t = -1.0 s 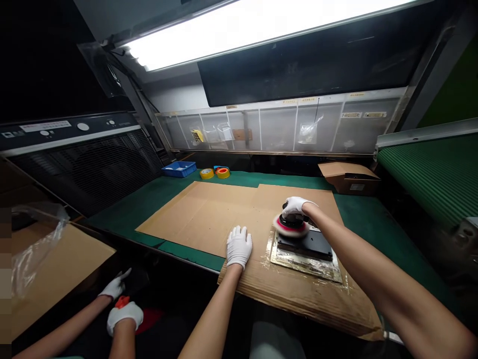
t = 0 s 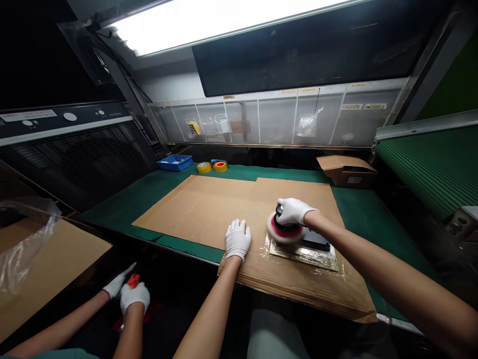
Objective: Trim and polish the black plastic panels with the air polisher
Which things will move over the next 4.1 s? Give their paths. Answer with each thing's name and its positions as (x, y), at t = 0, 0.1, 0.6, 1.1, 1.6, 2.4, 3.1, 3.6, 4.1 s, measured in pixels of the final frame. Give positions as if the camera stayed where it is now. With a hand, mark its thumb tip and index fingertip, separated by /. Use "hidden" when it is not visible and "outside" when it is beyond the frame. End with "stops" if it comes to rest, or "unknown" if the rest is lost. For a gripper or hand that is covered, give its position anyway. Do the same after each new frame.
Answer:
air polisher with red and white pad: (285, 226) (284, 225) (301, 228) (280, 233) (296, 235) (333, 212) (345, 216) stops
black plastic panel: (309, 239) (309, 239) (309, 239) (309, 239) (309, 239) (309, 239) (281, 241) (276, 272) (254, 254)
right hand: (281, 218)/(280, 209) (282, 217)/(282, 208) (299, 222)/(301, 214) (286, 237)/(283, 224) (302, 236)/(299, 223) (329, 207)/(339, 198) (286, 239)/(285, 235) (401, 262)/(409, 260) (399, 272)/(400, 262)

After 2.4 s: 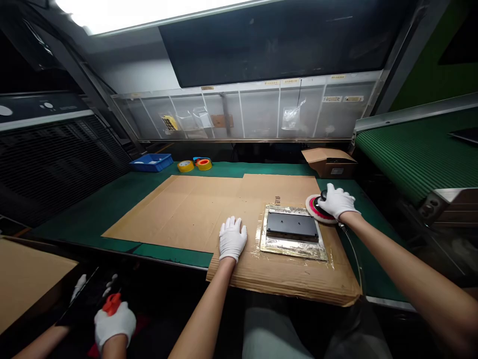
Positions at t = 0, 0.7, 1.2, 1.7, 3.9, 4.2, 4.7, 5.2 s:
air polisher with red and white pad: (320, 205) (331, 206) stops
black plastic panel: (292, 225) (274, 243) (270, 277) (245, 257) (207, 219) stops
black plastic panel: (467, 135) (467, 135) hidden hidden outside outside outside outside
metal trimming knife: (375, 246) (375, 246) (375, 246) (374, 245) outside outside outside outside
right hand: (316, 201)/(324, 191) (276, 238)/(275, 233) (383, 247)/(389, 244) (381, 256)/(381, 246) outside outside outside outside

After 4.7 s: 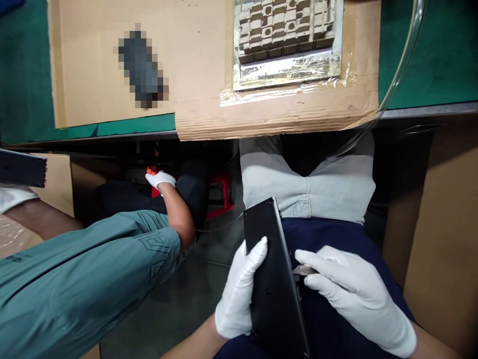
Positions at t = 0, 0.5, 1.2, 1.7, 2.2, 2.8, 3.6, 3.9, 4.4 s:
black plastic panel: (275, 277) (271, 277) (270, 279) (265, 185) (273, 148) (281, 152) (273, 13) (283, 3) (282, 19)
metal trimming knife: (305, 269) (300, 272) (301, 287) (474, 29) (437, 12) (437, 16) (431, 8) (426, 13) (427, 10)
left hand: (269, 240)/(269, 237) (265, 241)/(268, 238) (261, 243)/(262, 253) (254, 181)/(256, 156) (242, 123)/(253, 102) (249, 119)/(262, 120) outside (290, 54)/outside (288, 61)/(300, 0)
right hand: (312, 277)/(298, 253) (309, 280)/(297, 260) (308, 294)/(292, 273) (455, 48)/(455, 40) (424, 39)/(430, 21) (428, 35)/(435, 18) (425, 31)/(418, 25) (419, 34)/(414, 27) (442, 9)/outside

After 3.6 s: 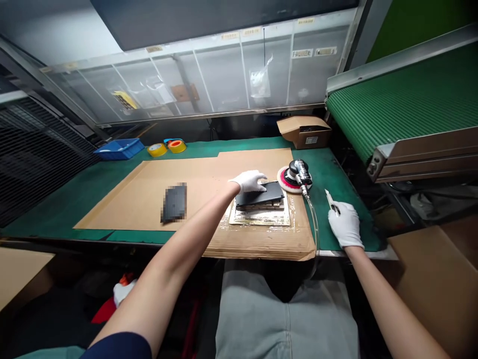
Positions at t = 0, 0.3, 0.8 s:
left hand: (269, 193)/(267, 183) (268, 214)/(273, 185) (268, 215)/(272, 192)

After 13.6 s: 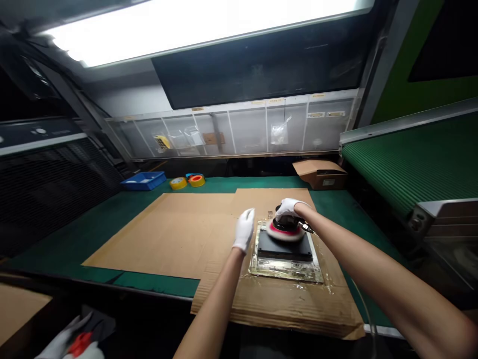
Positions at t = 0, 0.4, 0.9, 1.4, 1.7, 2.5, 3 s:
air polisher with red and white pad: (285, 226) (275, 227) (273, 228) (293, 228) (268, 231) (279, 245) (268, 232)
left hand: (251, 213)/(255, 211) (222, 254)/(218, 247) (224, 255)/(220, 247) stops
right hand: (279, 222)/(282, 219) (269, 222)/(272, 220) (266, 223)/(269, 220) (286, 219)/(292, 218) (262, 227)/(265, 217) (278, 240)/(281, 231) (264, 230)/(265, 218)

